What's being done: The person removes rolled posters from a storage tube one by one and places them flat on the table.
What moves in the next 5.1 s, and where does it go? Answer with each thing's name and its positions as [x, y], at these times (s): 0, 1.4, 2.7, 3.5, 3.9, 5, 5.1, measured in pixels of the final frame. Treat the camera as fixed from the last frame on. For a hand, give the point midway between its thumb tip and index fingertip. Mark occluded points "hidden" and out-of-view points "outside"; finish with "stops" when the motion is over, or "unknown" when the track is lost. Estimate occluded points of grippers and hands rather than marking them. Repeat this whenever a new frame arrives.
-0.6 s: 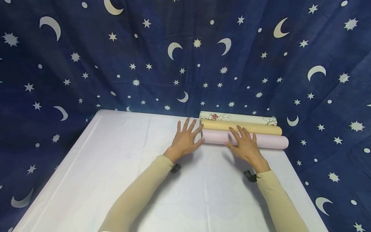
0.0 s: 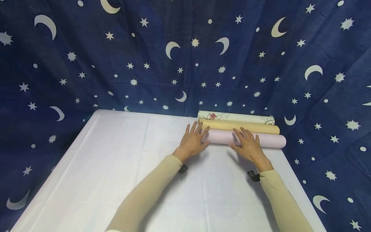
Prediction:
pink storage tube: [243, 138] [243, 139] [241, 142] [223, 150] [218, 152] stops
left hand: [211, 134] [218, 136] [207, 140] [190, 148] [187, 151] [166, 142] [167, 142]
right hand: [234, 136] [242, 140] [234, 142] [218, 150] [215, 152] [185, 150] [185, 150]

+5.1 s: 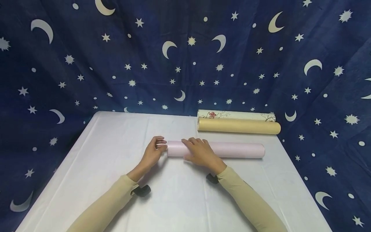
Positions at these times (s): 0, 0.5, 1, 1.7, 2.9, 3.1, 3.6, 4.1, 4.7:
pink storage tube: [216, 150] [216, 150] [215, 148] [215, 148] [218, 149] [220, 148] [223, 148] [225, 148] [227, 149]
left hand: [166, 142] [169, 144] [168, 146] [171, 147] [168, 145] [167, 145] [163, 144] [157, 143] [150, 143]
right hand: [184, 149] [185, 149] [185, 148] [187, 149] [190, 149] [192, 149] [194, 148] [197, 148] [200, 149]

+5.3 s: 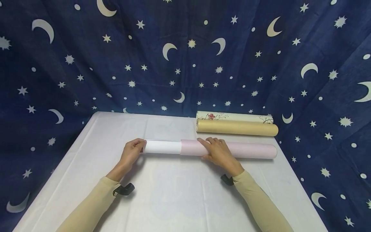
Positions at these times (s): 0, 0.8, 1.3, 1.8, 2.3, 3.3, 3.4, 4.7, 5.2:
pink storage tube: [228, 150] [234, 150] [240, 150] [244, 150] [247, 148] [242, 139] stops
glossy photo poster with white back: [163, 147] [164, 146] [164, 145] [162, 144] [152, 132] [156, 130] [160, 130] [189, 152] [184, 152]
left hand: [146, 143] [140, 141] [134, 141] [127, 139] [113, 136] [117, 132] [121, 131] [159, 127] [157, 127]
right hand: [201, 149] [207, 149] [214, 148] [217, 147] [221, 145] [219, 136] [222, 133] [202, 144] [200, 148]

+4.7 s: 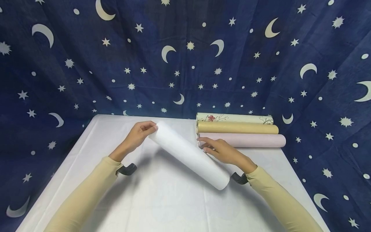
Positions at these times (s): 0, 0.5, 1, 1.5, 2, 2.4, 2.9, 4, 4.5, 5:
glossy photo poster with white back: [188, 153] [184, 153] [184, 154] [189, 147] [185, 160] [181, 161] [181, 157] [181, 147] [181, 145] [172, 142]
left hand: [159, 129] [157, 129] [157, 128] [158, 127] [170, 144] [169, 148] [164, 145] [157, 145] [156, 143] [148, 140]
right hand: [202, 146] [200, 149] [199, 152] [194, 146] [181, 156] [190, 154] [197, 151] [203, 149] [203, 147] [195, 144]

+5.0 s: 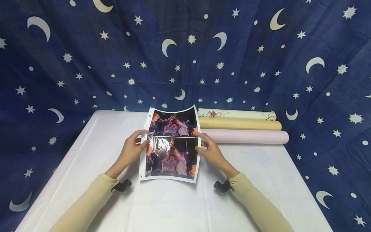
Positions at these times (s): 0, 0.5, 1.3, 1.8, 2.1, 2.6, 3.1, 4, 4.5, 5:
glossy photo poster with white back: [172, 139] [158, 136] [134, 133] [123, 132] [121, 133] [120, 136] stops
left hand: [148, 137] [134, 135] [111, 132] [103, 132] [100, 133] [99, 130] [100, 118] [122, 122] [145, 126] [163, 120]
right hand: [196, 141] [182, 138] [159, 135] [149, 134] [146, 134] [145, 133] [145, 126] [174, 132] [196, 134] [216, 128]

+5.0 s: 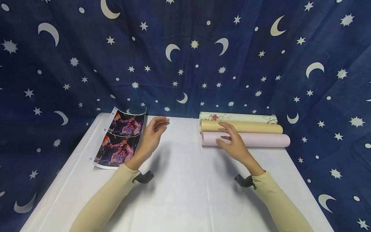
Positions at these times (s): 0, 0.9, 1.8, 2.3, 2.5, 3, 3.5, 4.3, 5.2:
yellow storage tube: [241, 127] [241, 127] [241, 127] [242, 127] [244, 125] [246, 123] [250, 119] [244, 133] [226, 159]
left hand: [166, 122] [188, 121] [203, 126] [205, 121] [208, 117] [213, 114] [211, 112] [195, 134] [180, 158]
right hand: [219, 131] [223, 123] [219, 124] [223, 122] [227, 120] [235, 120] [235, 117] [225, 134] [208, 160]

